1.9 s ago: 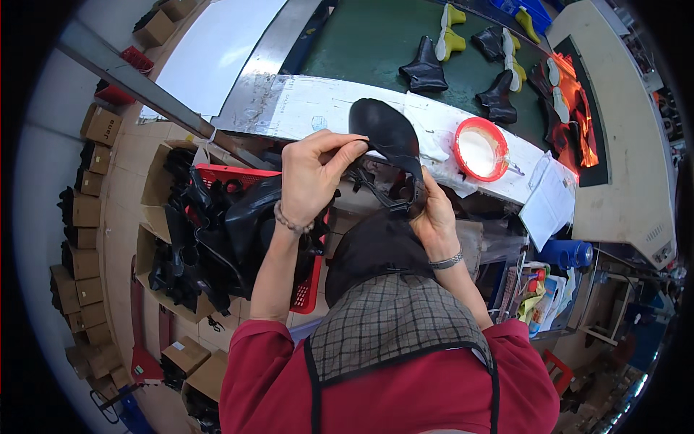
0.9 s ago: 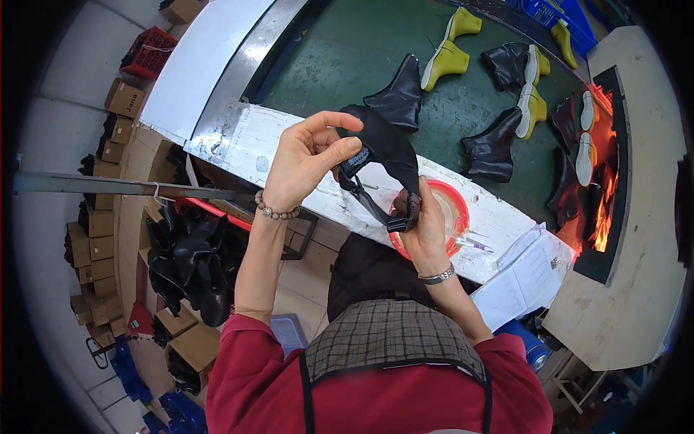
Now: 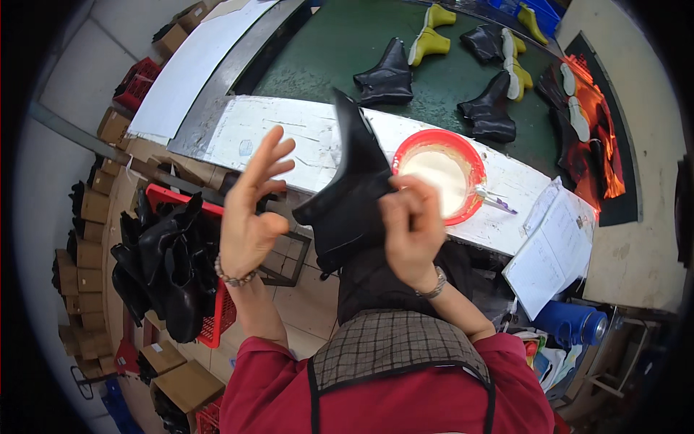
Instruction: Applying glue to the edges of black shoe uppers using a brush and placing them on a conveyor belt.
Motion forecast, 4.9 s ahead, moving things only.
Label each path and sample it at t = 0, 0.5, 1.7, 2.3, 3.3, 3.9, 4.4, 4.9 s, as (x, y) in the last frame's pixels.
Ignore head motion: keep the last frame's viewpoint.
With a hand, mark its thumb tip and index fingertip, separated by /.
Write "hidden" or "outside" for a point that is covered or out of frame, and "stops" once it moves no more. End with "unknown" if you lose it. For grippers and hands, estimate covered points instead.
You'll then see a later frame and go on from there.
black leather boot upper: (349, 195) (319, 203) (378, 195) (389, 158) (326, 132) (407, 123) (406, 105) (383, 89)
white and purple glue toothbrush: (491, 200) (491, 200) (488, 163) (459, 171) (473, 184) (464, 165) (461, 174) (456, 180)
left hand: (278, 228)/(272, 130) (319, 213)/(320, 195) (376, 181)/(377, 170) (383, 146)/(380, 141) (312, 176)/(301, 126) (376, 180)/(377, 138) (388, 172)/(371, 125) (376, 157)/(345, 119)
right hand: (385, 200)/(394, 180) (504, 200)/(509, 177) (496, 179)/(498, 169) (468, 182)/(472, 167) (487, 193)/(489, 184) (476, 180)/(479, 168) (471, 184)/(476, 171) (469, 190)/(474, 172)

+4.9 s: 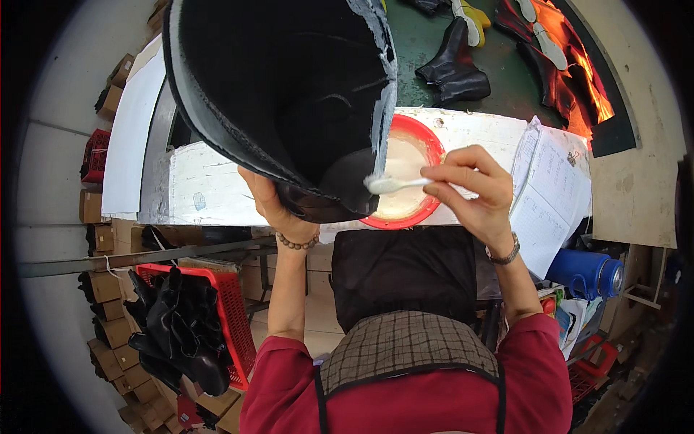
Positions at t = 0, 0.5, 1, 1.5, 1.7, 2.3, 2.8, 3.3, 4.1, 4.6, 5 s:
black leather boot upper: (293, 103) (298, 115) (326, 209) (343, 229) (357, 216) (388, 236) (343, 224) (272, 62) (313, 5) stops
black leather boot upper: hidden hidden hidden hidden hidden hidden hidden hidden hidden (157, 363) (152, 350)
white and purple glue toothbrush: (410, 183) (407, 151) (410, 151) (393, 151) (402, 138) (377, 151) (427, 164) (469, 120) (471, 115) stops
left hand: (314, 181)/(261, 160) (277, 174)/(255, 145) (253, 219)/(267, 192) (283, 229)/(295, 189) (301, 243)/(312, 187) (316, 267)/(346, 210) (281, 240)/(280, 179) (263, 108)/(263, 108) (316, 67)/(312, 49) (149, 348)/(131, 358) (158, 363)/(146, 369)
right hand: (431, 187)/(429, 168) (426, 159)/(429, 157) (429, 153)/(428, 139) (412, 152)/(407, 140) (424, 140)/(417, 126) (397, 146)/(389, 131) (437, 166)/(435, 152) (470, 140)/(468, 135) (474, 137)/(472, 133) (474, 131)/(471, 127) (474, 130)/(471, 127)

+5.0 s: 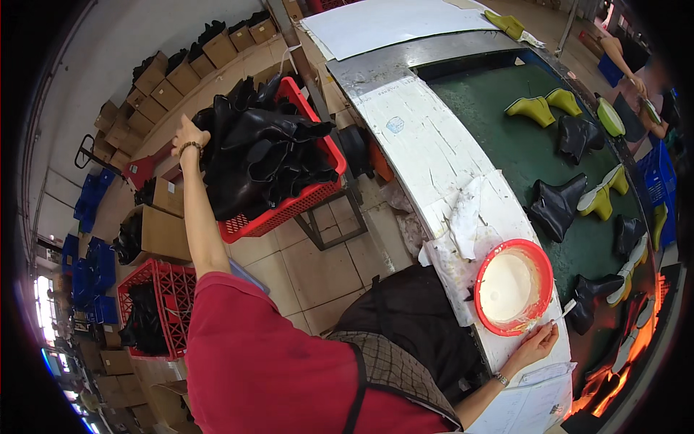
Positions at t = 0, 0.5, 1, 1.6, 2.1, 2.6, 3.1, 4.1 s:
black leather boot upper: (211, 122) (222, 72) (461, 179) (465, 201) (477, 276) (493, 227) (471, 184) (473, 192)
white and purple glue toothbrush: (563, 314) (561, 316) (531, 294) (539, 328) (536, 305) (541, 299) (525, 294) (527, 308)
left hand: (202, 132)/(187, 121) (219, 87)/(203, 71) (447, 210)/(453, 160) (472, 192)/(477, 174) (488, 268)/(503, 254) (499, 221)/(503, 208) (484, 159)/(480, 150) (454, 208)/(475, 149)
right hand: (551, 325)/(550, 321) (549, 328)/(548, 325) (532, 304)/(534, 298) (535, 346)/(543, 340) (538, 319)/(548, 311) (537, 315)/(545, 307) (529, 308)/(533, 305) (526, 321)/(529, 321)

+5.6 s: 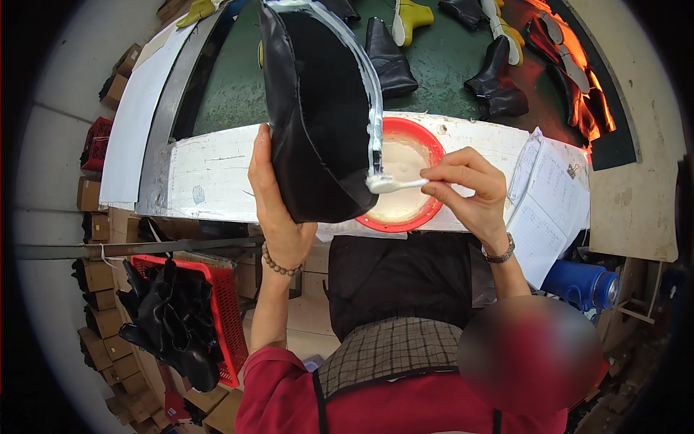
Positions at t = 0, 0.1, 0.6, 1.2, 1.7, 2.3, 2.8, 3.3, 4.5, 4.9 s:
black leather boot upper: (320, 119) (318, 114) (297, 149) (305, 198) (338, 214) (371, 222) (334, 214) (255, 130) (256, 72) (256, 72)
black leather boot upper: hidden hidden hidden hidden hidden hidden hidden hidden (152, 287) (241, 186)
white and purple glue toothbrush: (408, 184) (404, 192) (414, 168) (412, 169) (404, 164) (368, 164) (400, 159) (484, 129) (483, 123) (479, 121)
left hand: (318, 186)/(264, 137) (317, 177)/(261, 131) (263, 196)/(253, 163) (260, 236)/(262, 196) (288, 245)/(300, 195) (309, 252)/(330, 233) (289, 256)/(298, 195) (237, 182)/(233, 156) (145, 308)/(145, 295) (206, 214)/(218, 205)
right hand: (427, 186)/(428, 171) (426, 194)/(426, 178) (425, 168)/(429, 165) (433, 172)/(434, 157) (427, 162)/(423, 148) (395, 155)/(390, 140) (418, 161)/(414, 145) (484, 137)/(477, 138) stops

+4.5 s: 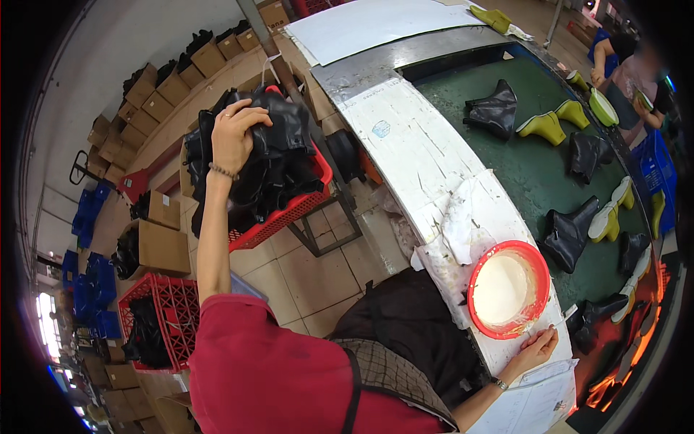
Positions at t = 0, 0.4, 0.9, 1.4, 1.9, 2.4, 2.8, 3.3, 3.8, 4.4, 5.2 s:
black leather boot upper: (278, 125) (427, 168) (421, 169) (460, 252) (462, 304) (492, 239) (444, 183) (450, 182) (487, 199) (522, 245) (543, 233)
white and purple glue toothbrush: (563, 319) (563, 316) (558, 319) (512, 298) (529, 307) (510, 298) (520, 295) (535, 313) (535, 311) (563, 294) (493, 310)
left hand: (250, 126)/(266, 121) (383, 147)/(400, 157) (450, 141)/(432, 140) (474, 240)/(475, 229) (483, 295)/(486, 279) (507, 222)/(506, 206) (454, 185)/(458, 133) (406, 201)/(447, 163) (422, 208)/(472, 179) (467, 258)/(492, 206) (488, 225)/(507, 216)
right hand: (552, 330)/(550, 325) (551, 329)/(548, 325) (551, 331)/(547, 326) (521, 312)/(523, 310) (535, 318)/(544, 311) (516, 311)/(527, 304) (525, 307)/(527, 309) (532, 331)/(536, 328) (530, 329)/(536, 323) (557, 310)/(567, 305) (499, 331)/(502, 323)

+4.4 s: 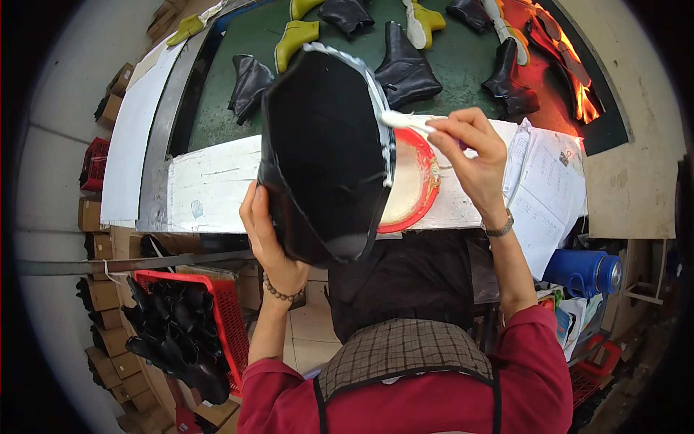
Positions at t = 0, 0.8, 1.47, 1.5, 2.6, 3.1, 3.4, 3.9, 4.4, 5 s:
black leather boot upper: (325, 157) (314, 133) (296, 208) (298, 207) (384, 246) (328, 217) (303, 202) (300, 209) (326, 219) (253, 114)
white and purple glue toothbrush: (418, 125) (373, 224) (399, 160) (395, 162) (332, 175) (404, 174) (428, 186) (419, 154) (389, 165) (459, 162)
left hand: (310, 220)/(257, 184) (277, 193)/(261, 181) (255, 249)/(250, 244) (256, 247)/(251, 243) (324, 247)/(334, 233) (272, 212)/(262, 182) (253, 226)/(243, 198) (265, 249)/(261, 239) (280, 234)/(269, 203) (255, 190)/(259, 177)
right hand: (433, 139)/(434, 125) (401, 227)/(397, 219) (420, 161)/(418, 146) (415, 163)/(412, 148) (364, 160)/(354, 145) (421, 175)/(420, 159) (438, 185)/(437, 171) (437, 159)/(438, 154) (415, 166)/(410, 151) (467, 155)/(467, 160)

